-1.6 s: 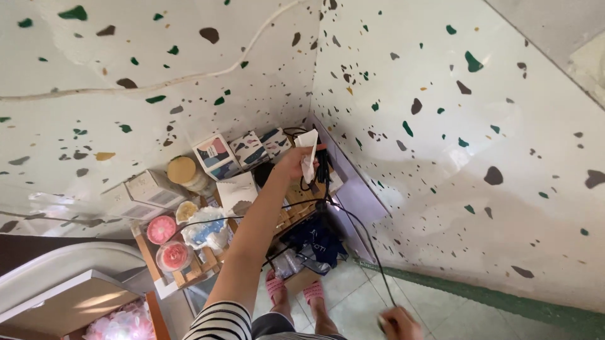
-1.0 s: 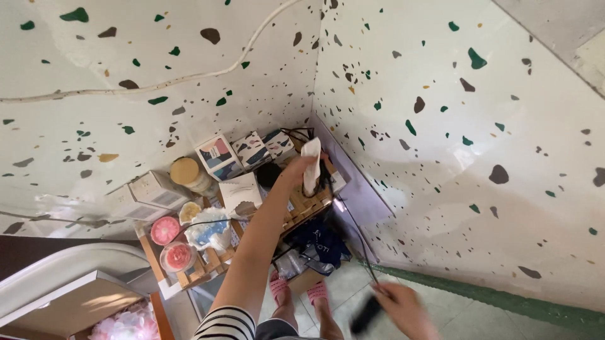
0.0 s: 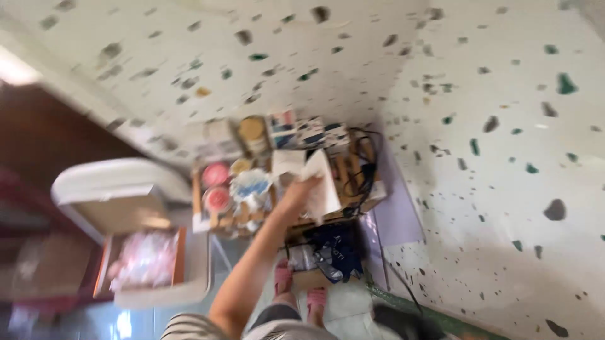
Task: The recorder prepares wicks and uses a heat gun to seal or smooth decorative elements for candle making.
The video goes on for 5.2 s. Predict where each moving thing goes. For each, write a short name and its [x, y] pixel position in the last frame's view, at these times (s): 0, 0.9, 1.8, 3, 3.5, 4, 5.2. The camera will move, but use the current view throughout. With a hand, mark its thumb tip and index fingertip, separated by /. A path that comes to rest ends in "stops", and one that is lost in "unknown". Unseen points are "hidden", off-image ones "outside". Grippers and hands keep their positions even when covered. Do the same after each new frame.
black heat gun with cord: [406, 324] [134, 270] [34, 250] [28, 263] [87, 238] [231, 217] [249, 215]
white folded tissue: [320, 184] [131, 309] [27, 282] [20, 298] [62, 275] [201, 247] [221, 242]
left hand: [317, 178]/[320, 179] [135, 298]/[145, 283] [25, 269]/[31, 253] [15, 290]/[27, 271] [68, 268]/[85, 253] [205, 246]/[221, 240] [225, 237]/[242, 235]
right hand: [434, 308]/[431, 298] [166, 307]/[157, 301] [169, 193]/[167, 189] [164, 182]/[161, 166] [276, 180]/[278, 163] outside unknown

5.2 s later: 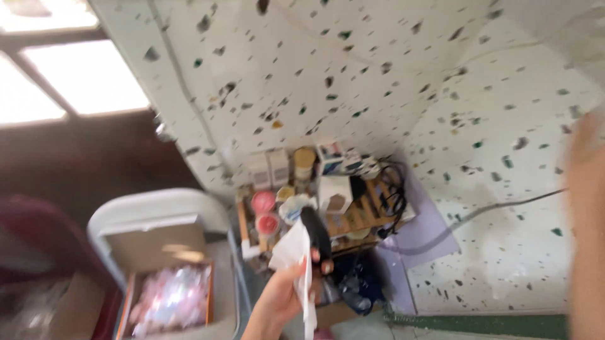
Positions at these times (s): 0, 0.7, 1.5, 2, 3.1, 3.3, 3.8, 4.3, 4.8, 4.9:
black heat gun with cord: [317, 236] [302, 221] [281, 218] [277, 214] [271, 200] [278, 188] [271, 184] [272, 179] [264, 180] [262, 180]
white folded tissue: [296, 264] [265, 288] [239, 270] [238, 267] [240, 261] [241, 262] [234, 258] stops
left hand: [299, 259]/[313, 256] [254, 278]/[267, 260] [236, 272]/[241, 263] [244, 274]/[243, 260] [231, 266]/[235, 255] [229, 265]/[235, 251] [219, 267]/[228, 248] stops

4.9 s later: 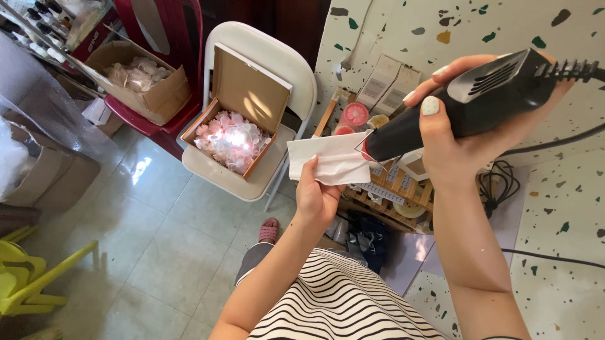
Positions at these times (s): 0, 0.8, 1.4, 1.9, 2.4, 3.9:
black heat gun with cord: [457, 108] [490, 86] [491, 75] [470, 76] [457, 79] [431, 84]
right hand: [444, 100]/[559, 85] [446, 84]/[563, 68] [432, 122]/[500, 121] [446, 152]/[514, 157] [450, 165]/[519, 172] [398, 73]/[479, 40]

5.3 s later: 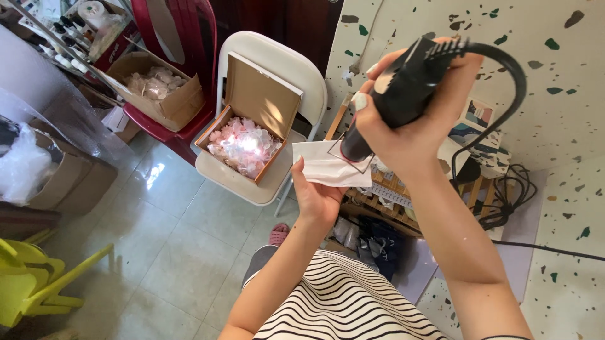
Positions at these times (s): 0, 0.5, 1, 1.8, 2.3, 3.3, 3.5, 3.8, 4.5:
black heat gun with cord: [394, 96] [387, 96] [373, 101] [425, 96] [426, 94] [377, 187] [385, 179] [408, 187] [485, 132]
right hand: [368, 93]/[426, 62] [359, 91]/[414, 62] [346, 99]/[397, 71] [390, 87]/[451, 73] [393, 86]/[461, 61] [373, 198]/[371, 172] [378, 199]/[371, 168] [388, 194]/[373, 173] [477, 114]/[516, 91]

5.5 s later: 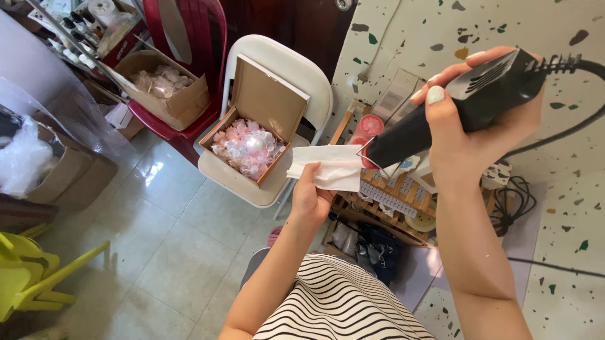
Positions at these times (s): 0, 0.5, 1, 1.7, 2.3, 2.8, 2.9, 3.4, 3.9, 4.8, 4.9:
black heat gun with cord: [454, 109] [453, 108] [448, 108] [442, 108] [440, 109] [439, 109] [440, 109] [437, 110] [439, 107] [425, 107] [424, 107]
left hand: [316, 163]/[325, 155] [317, 163]/[326, 156] [311, 161]/[325, 152] [312, 163]/[325, 155] [311, 164]/[325, 156] [309, 165]/[323, 156] [308, 166]/[322, 156] [303, 166]/[317, 156] [299, 164]/[314, 153] stops
right hand: [443, 86]/[476, 75] [441, 86]/[474, 75] [434, 85]/[466, 73] [425, 87]/[459, 73] [422, 87]/[457, 73] [421, 89]/[450, 74] [422, 90]/[451, 74] [419, 90]/[449, 71] [419, 90]/[451, 71] [410, 88]/[434, 70] [408, 89]/[432, 72]

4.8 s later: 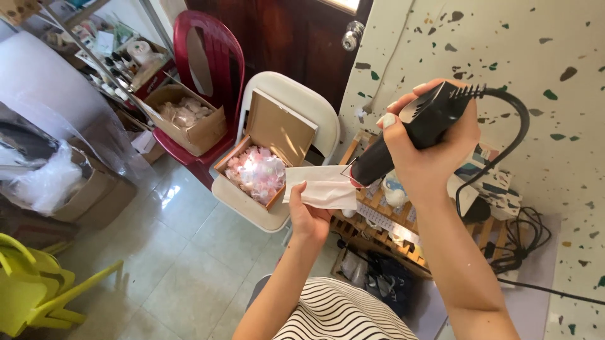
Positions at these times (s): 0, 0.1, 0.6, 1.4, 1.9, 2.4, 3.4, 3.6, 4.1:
black heat gun with cord: [411, 132] [411, 133] [405, 136] [405, 133] [404, 131] [392, 133] [362, 131] [369, 130] [397, 134]
left hand: [302, 183]/[317, 174] [302, 184]/[317, 175] [300, 186]/[314, 176] [311, 193]/[320, 181] [316, 194]/[324, 182] [303, 186]/[323, 175] [292, 184]/[318, 171] stops
right hand: [397, 115]/[419, 99] [396, 116]/[417, 100] [392, 117]/[410, 103] [389, 115]/[411, 101] [387, 114]/[409, 100] [377, 117]/[397, 101] [342, 117]/[361, 99] [352, 117]/[369, 101] [377, 120]/[399, 103]

